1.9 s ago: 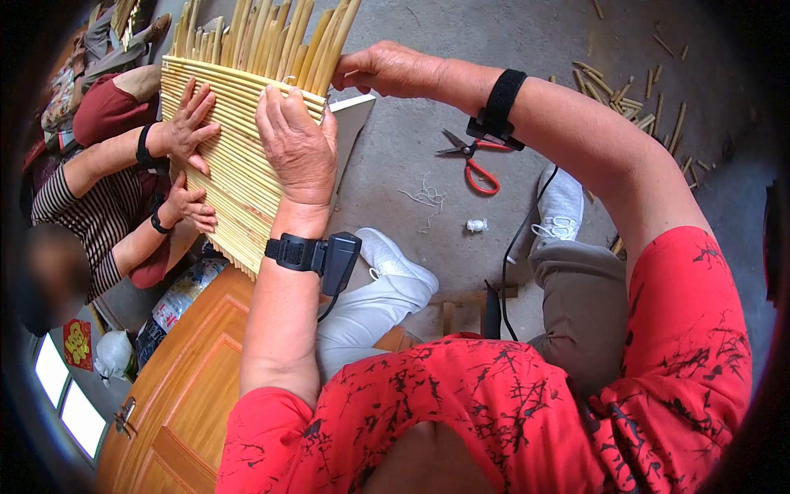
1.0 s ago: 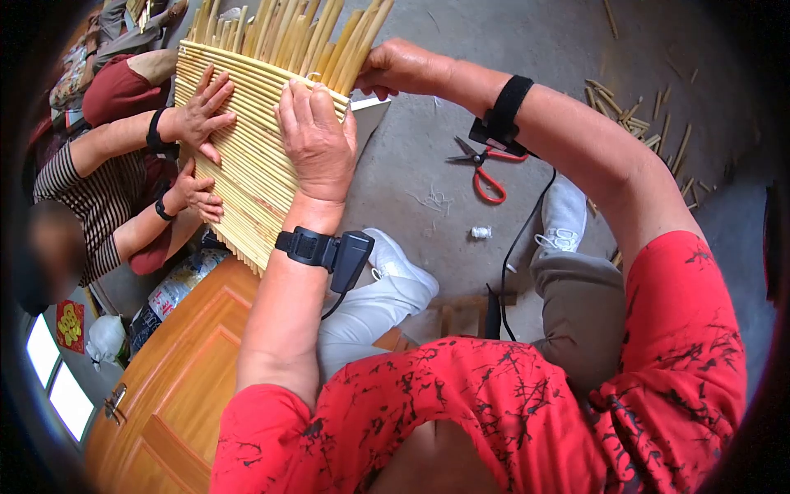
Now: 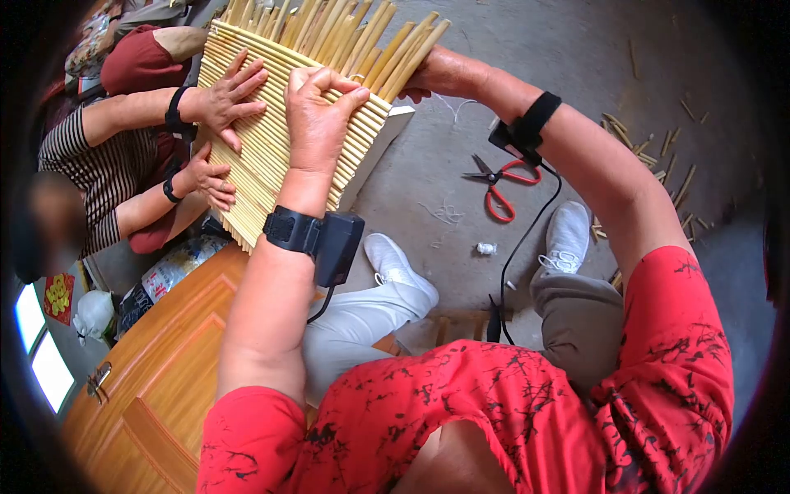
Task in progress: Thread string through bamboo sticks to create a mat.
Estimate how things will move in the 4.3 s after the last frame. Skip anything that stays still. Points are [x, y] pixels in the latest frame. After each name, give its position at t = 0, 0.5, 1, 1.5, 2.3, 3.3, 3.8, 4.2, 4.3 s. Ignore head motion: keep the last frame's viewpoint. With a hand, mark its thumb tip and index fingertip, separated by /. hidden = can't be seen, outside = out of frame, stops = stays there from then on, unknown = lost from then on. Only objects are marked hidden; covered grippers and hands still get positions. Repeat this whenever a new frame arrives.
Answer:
white string with needle: [454, 109] [458, 111] [471, 112] [400, 108] [401, 103] [398, 105] [394, 101] stops
left hand: [366, 94]/[352, 89] [403, 134]/[366, 96] [382, 114]/[367, 88] stops
right hand: [386, 82]/[385, 85] [387, 86]/[381, 80] [424, 68]/[426, 70] [412, 106]/[412, 109] [411, 101]/[414, 104] [412, 104]/[410, 107] [406, 97]/[406, 103] stops

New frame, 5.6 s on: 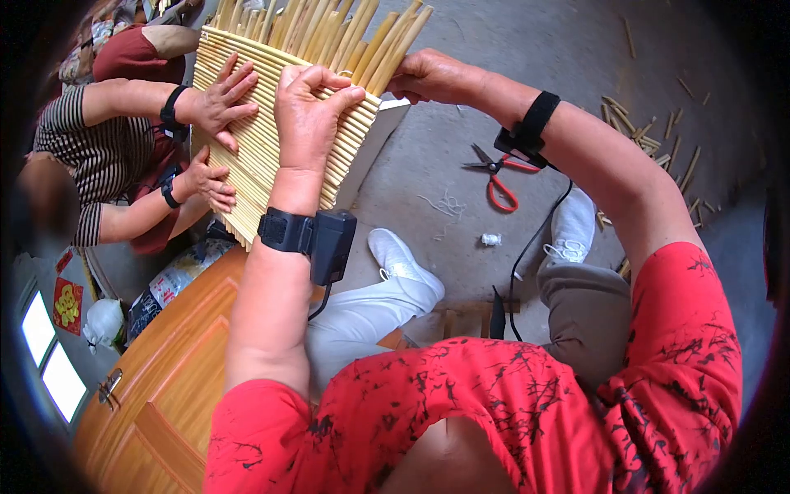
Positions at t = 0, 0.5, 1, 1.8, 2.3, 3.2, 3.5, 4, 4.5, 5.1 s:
white string with needle: hidden hidden hidden hidden hidden hidden hidden [432, 122] [400, 138] [388, 150]
right hand: [384, 84]/[373, 89] [383, 88]/[371, 92] [379, 85]/[374, 93] [385, 92]/[374, 96] [381, 91]/[372, 99] [369, 87]/[361, 91] [371, 86]/[362, 89] [381, 85]/[369, 90] [381, 118]/[360, 90] [363, 118]/[356, 114]

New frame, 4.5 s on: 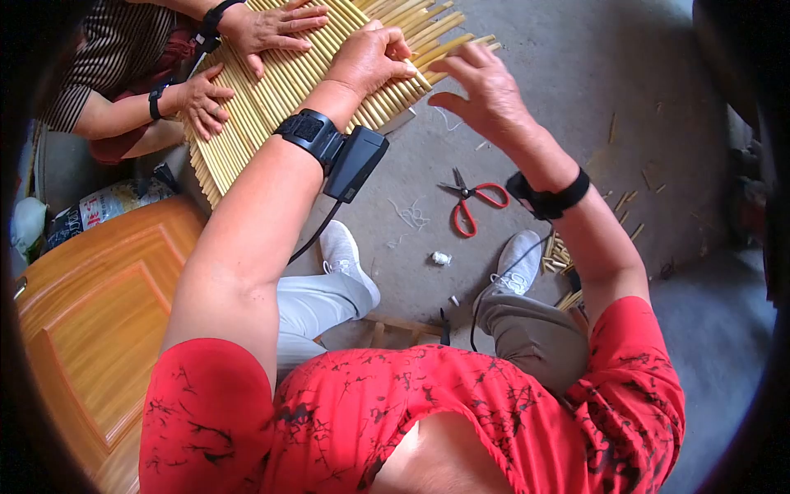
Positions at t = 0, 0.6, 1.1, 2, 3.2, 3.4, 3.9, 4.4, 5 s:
white string with needle: [444, 120] [425, 127] [367, 62] outside [435, 110] [434, 102] [435, 101] [432, 101] [425, 100]
left hand: [409, 66]/[401, 53] [409, 67]/[403, 53] [410, 76]/[420, 73] [432, 97]/[414, 77] [439, 109]/[415, 68] [439, 108]/[417, 69] [433, 103]/[415, 70] [429, 100]/[413, 69] [406, 93]/[394, 70]
right hand: [436, 99]/[436, 70] [418, 93]/[415, 87] outside unknown

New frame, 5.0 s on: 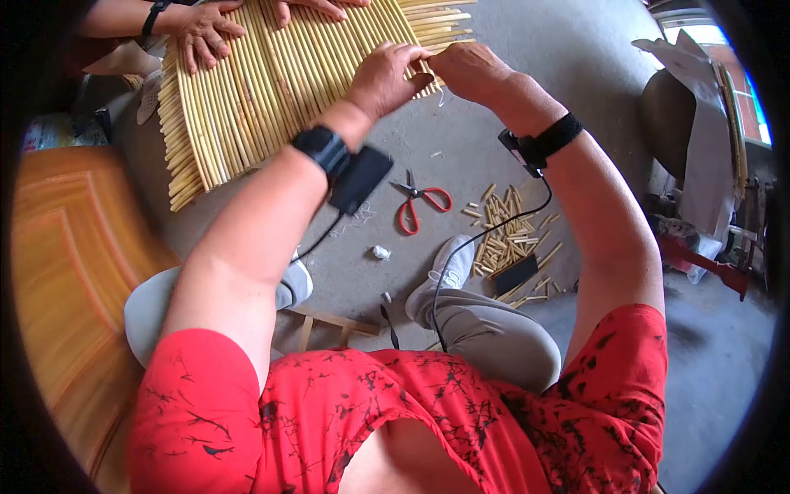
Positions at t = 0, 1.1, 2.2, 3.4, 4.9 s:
left hand: [432, 85]/[427, 65] [411, 83]/[407, 86] stops
right hand: [446, 68]/[436, 68] [453, 72]/[455, 74] [448, 73]/[446, 76] [435, 79]/[440, 78] [433, 78]/[426, 67]

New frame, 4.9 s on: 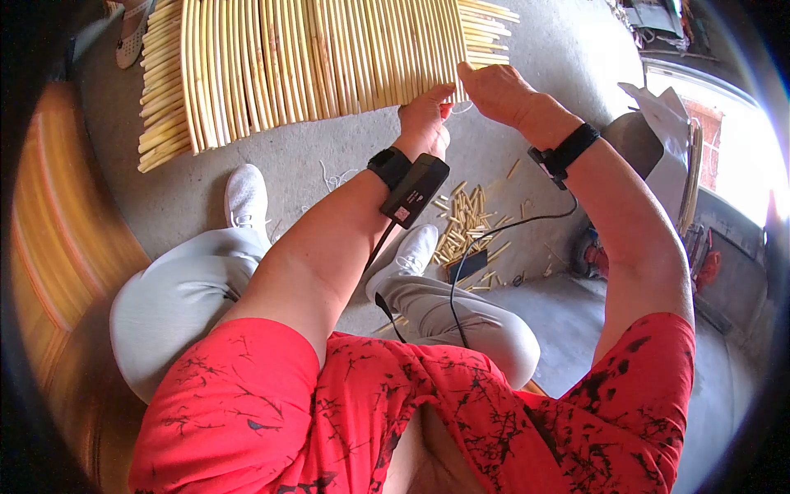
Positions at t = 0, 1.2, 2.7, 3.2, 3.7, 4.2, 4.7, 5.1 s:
white string with needle: [463, 109] [469, 120] hidden hidden hidden [465, 110] [431, 83] [431, 81]
left hand: [448, 85]/[444, 88] [450, 86]/[447, 87] [448, 86]/[438, 82] [446, 88]/[440, 84] [451, 86]/[444, 86] [493, 125]/[480, 113] [447, 109]/[482, 82] [446, 109]/[483, 82]
right hand: [471, 85]/[468, 73] [483, 117]/[481, 101] [470, 76]/[469, 75] [467, 76]/[474, 73] [481, 76]/[481, 81] [442, 116]/[436, 99] [534, 106]/[531, 99] [450, 93]/[456, 86]

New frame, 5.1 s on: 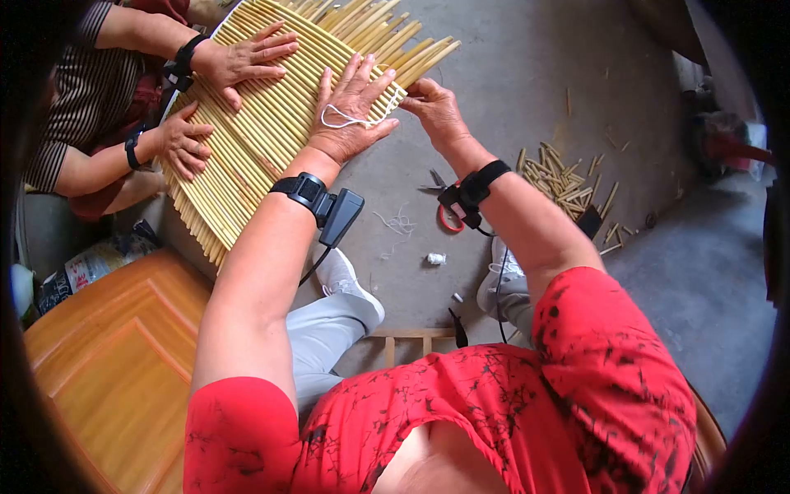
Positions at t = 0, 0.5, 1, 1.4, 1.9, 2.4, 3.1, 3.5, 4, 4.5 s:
white string with needle: [351, 119] [355, 120] [408, 95] [445, 74] [419, 91] [443, 103] [432, 107] [421, 104] [406, 108] [426, 122]
right hand: [395, 101]/[397, 89] [400, 100]/[408, 97] [420, 136]/[424, 138] [509, 64]/[505, 66] [464, 78]/[464, 82] [504, 90]/[506, 90] [481, 91]/[480, 95] [415, 103]/[411, 95] [405, 108]/[404, 112] [441, 110]/[438, 113]

